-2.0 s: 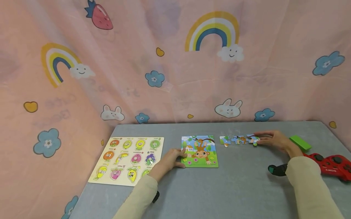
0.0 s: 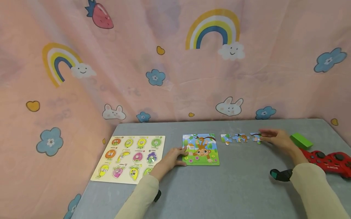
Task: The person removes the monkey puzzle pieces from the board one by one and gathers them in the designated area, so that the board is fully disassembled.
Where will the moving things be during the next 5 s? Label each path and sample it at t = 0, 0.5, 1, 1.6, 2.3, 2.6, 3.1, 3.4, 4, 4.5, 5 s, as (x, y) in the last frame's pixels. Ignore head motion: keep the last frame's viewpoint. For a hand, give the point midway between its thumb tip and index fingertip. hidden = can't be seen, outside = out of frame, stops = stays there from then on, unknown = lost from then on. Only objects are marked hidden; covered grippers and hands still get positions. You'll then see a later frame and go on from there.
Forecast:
right hand: (263, 134) (249, 140) (225, 145) (202, 144) (198, 146) (198, 146) (198, 147) (197, 147) (198, 146) (201, 146) (203, 146)

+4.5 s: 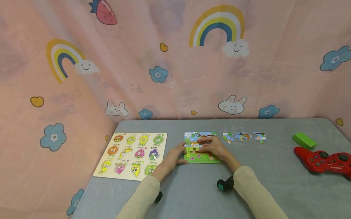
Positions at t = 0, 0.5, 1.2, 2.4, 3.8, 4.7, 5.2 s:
jigsaw piece with house: (192, 145) (194, 145) (195, 146) (215, 144) (232, 146) stops
right hand: (203, 145) (205, 145) (206, 146) (224, 144) (239, 146) stops

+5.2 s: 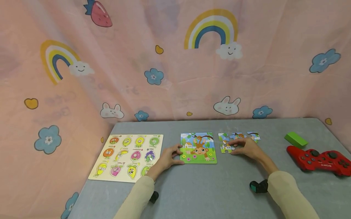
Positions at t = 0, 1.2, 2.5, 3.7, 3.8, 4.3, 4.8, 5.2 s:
right hand: (233, 147) (229, 143) (210, 143) (204, 146) (203, 146) (204, 147) (204, 146) (205, 144)

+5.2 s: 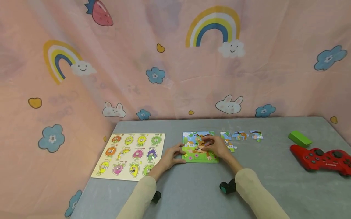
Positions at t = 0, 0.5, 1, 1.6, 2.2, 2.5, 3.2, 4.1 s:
jigsaw piece with monkey face: (199, 147) (201, 148) (204, 148) (213, 148) (222, 149) (227, 149) (240, 149) (245, 148)
right hand: (207, 143) (211, 141) (215, 143) (222, 144) (231, 146) (235, 146) (249, 147) (253, 145)

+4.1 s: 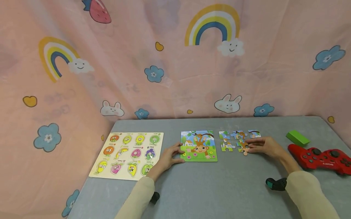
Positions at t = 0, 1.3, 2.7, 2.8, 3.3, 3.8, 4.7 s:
right hand: (251, 145) (251, 145) (236, 146) (234, 146) (224, 144) (215, 143) (214, 145)

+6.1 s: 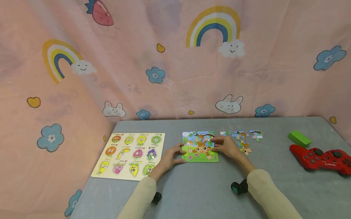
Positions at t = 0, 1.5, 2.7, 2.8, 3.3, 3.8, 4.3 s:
jigsaw piece with green trees: (209, 144) (220, 145) (247, 145) (250, 145) (261, 146) stops
right hand: (215, 144) (228, 143) (256, 143) (259, 144) (270, 143) (268, 145) (266, 146)

